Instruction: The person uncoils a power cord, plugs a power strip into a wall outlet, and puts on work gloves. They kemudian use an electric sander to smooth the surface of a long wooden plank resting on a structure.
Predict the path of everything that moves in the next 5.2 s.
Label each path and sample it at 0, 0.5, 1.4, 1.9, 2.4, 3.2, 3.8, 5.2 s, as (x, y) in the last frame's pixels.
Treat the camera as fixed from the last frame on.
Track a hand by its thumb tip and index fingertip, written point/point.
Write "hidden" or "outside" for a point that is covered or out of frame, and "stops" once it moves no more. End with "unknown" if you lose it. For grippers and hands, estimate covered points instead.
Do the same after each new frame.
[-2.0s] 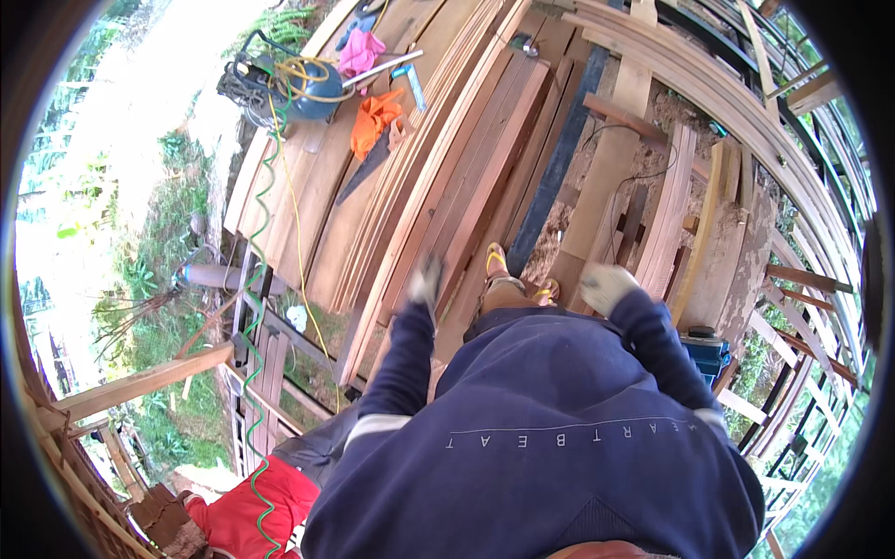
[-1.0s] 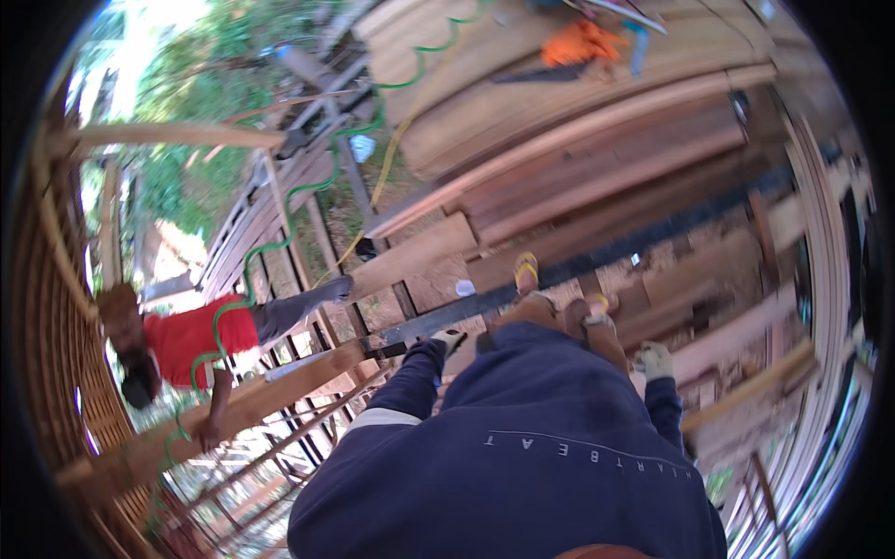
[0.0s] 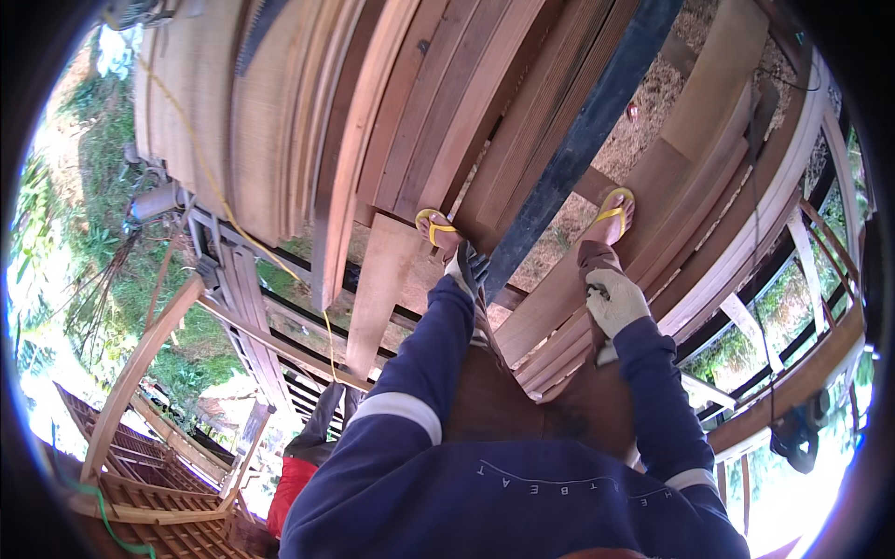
long grooved wooden plank: (566, 98) (566, 98) (569, 71) (743, 221) (767, 555) hidden (658, 495) hidden
left hand: (461, 244)/(472, 251) (476, 210)/(493, 221) (515, 232)/(509, 223) (464, 360)/(478, 344) (583, 509)/(564, 493) (687, 191)/(639, 208) (754, 164)/(709, 156) unknown
right hand: (590, 293)/(589, 279) (511, 196)/(507, 179) (522, 191)/(523, 191) (525, 333)/(579, 281) (652, 464)/(608, 418) outside/(624, 509) outside (809, 403)/(798, 393)

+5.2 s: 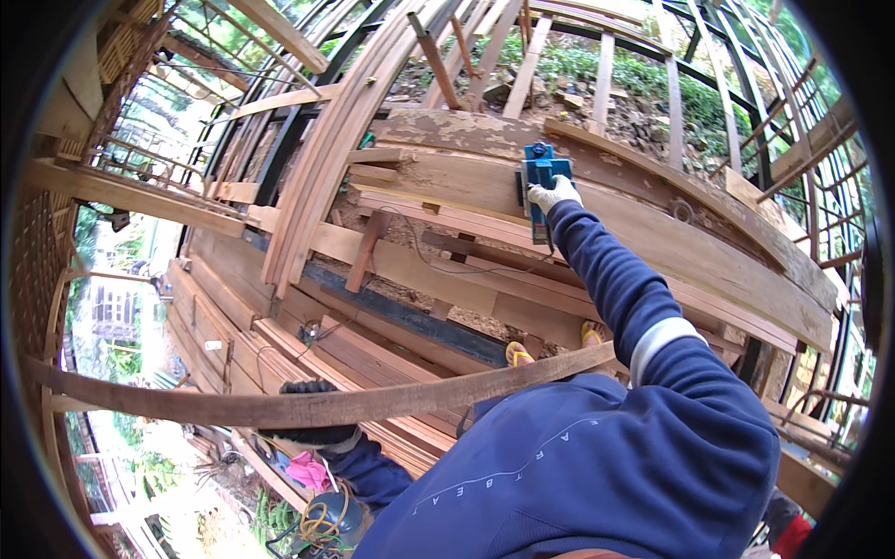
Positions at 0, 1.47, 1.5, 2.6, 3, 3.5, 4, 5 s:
long grooved wooden plank: (336, 408) (502, 249) (514, 250) (561, 211) (564, 222) (565, 236) (546, 224) (587, 246)
blue electric planer (sander): (545, 179) (652, 446) (655, 445) hidden hidden hidden hidden (719, 402)
left hand: (263, 429)/(287, 388) (275, 236)/(298, 193) (295, 225)/(312, 187) (556, 180)/(554, 195) (554, 191)/(556, 206) (557, 205)/(559, 221) (555, 206)/(554, 224) (601, 260)/(613, 214)
right hand: (532, 191)/(545, 188) (647, 452)/(653, 447) (650, 453)/(656, 448) (733, 418)/(731, 422) (736, 415)/(734, 418) (736, 420)/(734, 421) (740, 411)/(739, 410) (722, 418)/(726, 414)

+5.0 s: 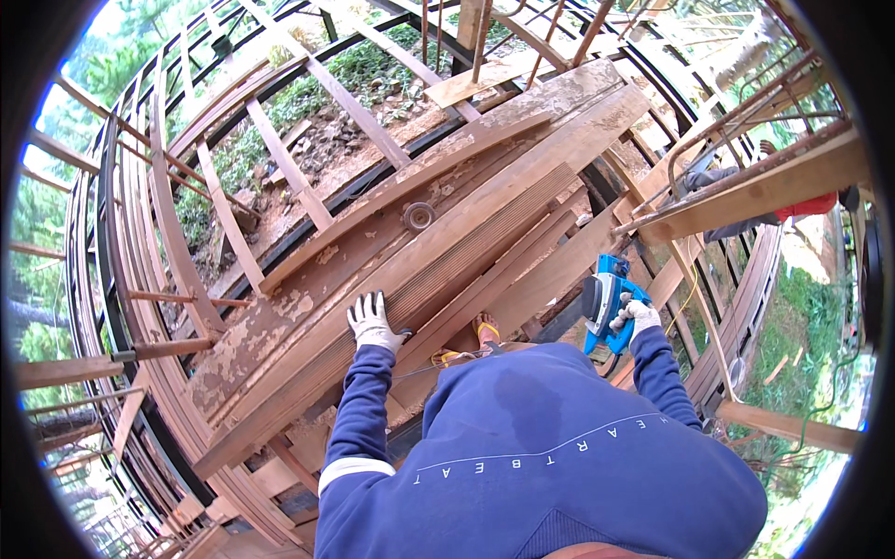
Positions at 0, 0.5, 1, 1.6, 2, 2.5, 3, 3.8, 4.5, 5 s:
long grooved wooden plank: (392, 314) (382, 291) (392, 283) (368, 296) stops
blue electric planer (sander): (610, 303) (618, 344) (618, 331) (589, 291) (588, 253) (575, 224) (521, 256) (486, 291) (472, 298) (472, 301)
left hand: (408, 331)/(375, 292) (399, 315)/(370, 281) (403, 304)/(376, 267) (425, 306)/(413, 284) (473, 277)/(458, 258) (543, 237)/(529, 202) (483, 289)/(463, 268) (461, 326)/(442, 304) (449, 310)/(422, 303) (450, 308)/(417, 301)
right hand: (626, 305)/(626, 297) (630, 348)/(632, 340) (628, 334)/(629, 328) (603, 303)/(602, 290) (600, 271)/(596, 256) (595, 251)/(580, 232) (553, 274)/(533, 264) (524, 303)/(498, 298) (506, 321)/(492, 306) (505, 323)/(490, 306)

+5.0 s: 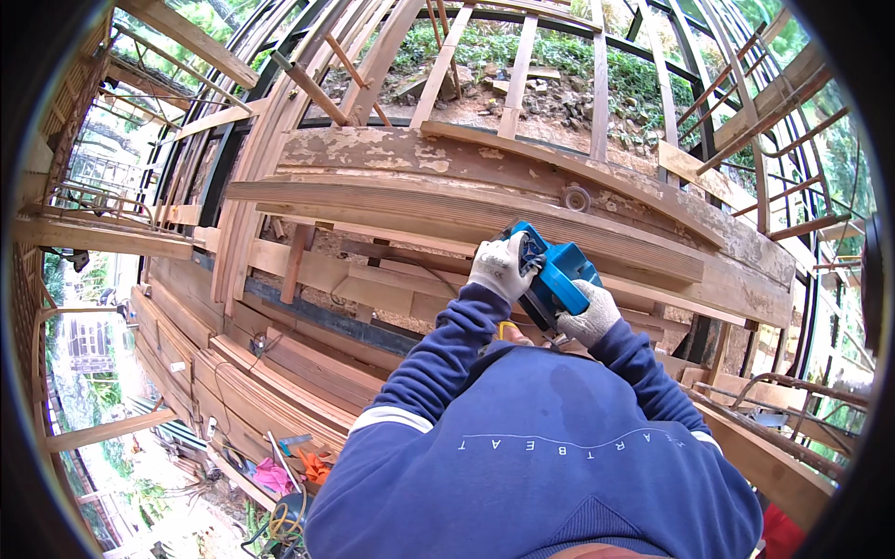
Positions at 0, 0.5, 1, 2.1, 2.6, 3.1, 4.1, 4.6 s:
blue electric planer (sander): (555, 277) (558, 282) (565, 283) (576, 290) (574, 294) (597, 293) (648, 250) (658, 265)
left hand: (534, 267)/(521, 237) (512, 280)/(529, 248) (524, 283)/(541, 249) (529, 277)/(553, 251) (528, 289)/(544, 259) (560, 284)/(559, 250) (520, 411)/(520, 414) (564, 338)/(547, 323)
right hand: (558, 316)/(561, 295) (567, 324)/(564, 293) (568, 323)/(566, 297) (568, 322)/(574, 311) (565, 328)/(568, 313) (591, 326)/(595, 303) (666, 263)/(660, 254) (674, 278)/(669, 267)

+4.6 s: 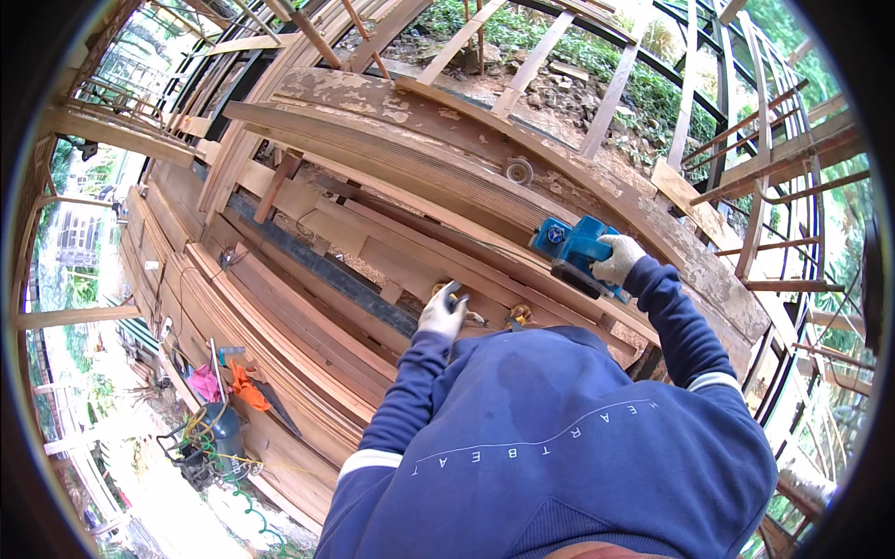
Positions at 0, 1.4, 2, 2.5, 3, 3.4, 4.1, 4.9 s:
blue electric planer (sander): (579, 252) (582, 306) (583, 299) (587, 300) (585, 303) (584, 305) (575, 293) (576, 283)
left hand: (465, 301)/(454, 283) (533, 305)/(552, 277) (544, 290)/(561, 259) (548, 298)/(561, 273) (539, 301)/(559, 276) (545, 306)/(553, 274) (539, 297)/(547, 270) (545, 284)/(547, 253)
right hand: (593, 270)/(594, 258) (590, 340)/(587, 315) (584, 329)/(584, 310) (589, 332)/(592, 310) (586, 335)/(585, 313) (587, 337)/(586, 316) (590, 321)/(585, 304) (588, 313)/(586, 292)

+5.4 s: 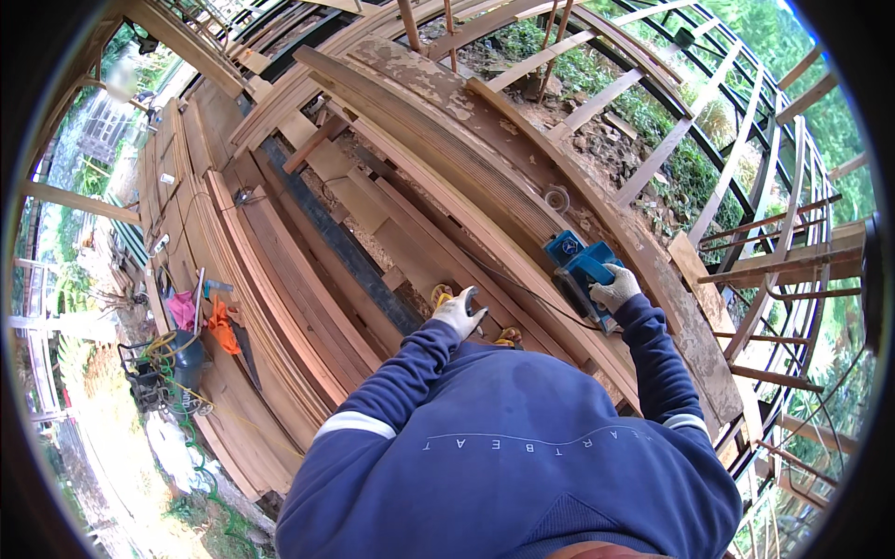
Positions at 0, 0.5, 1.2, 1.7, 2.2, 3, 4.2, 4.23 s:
blue electric planer (sander): (587, 271) (566, 240) (561, 229) (564, 232) (561, 231) (548, 217) (524, 195) (523, 194)
left hand: (487, 310)/(472, 287) (448, 323)/(437, 315) (538, 222)/(525, 196) (539, 235)/(537, 210) (532, 230)/(539, 208) (528, 215)/(515, 195) (506, 194)/(496, 176) (507, 191)/(494, 173)
right hand: (592, 289)/(591, 278) (573, 252)/(571, 245) (565, 251)/(566, 244) (567, 257)/(569, 248) (566, 256)/(566, 246) (549, 236)/(552, 233) (528, 214)/(531, 211) (527, 213)/(531, 210)

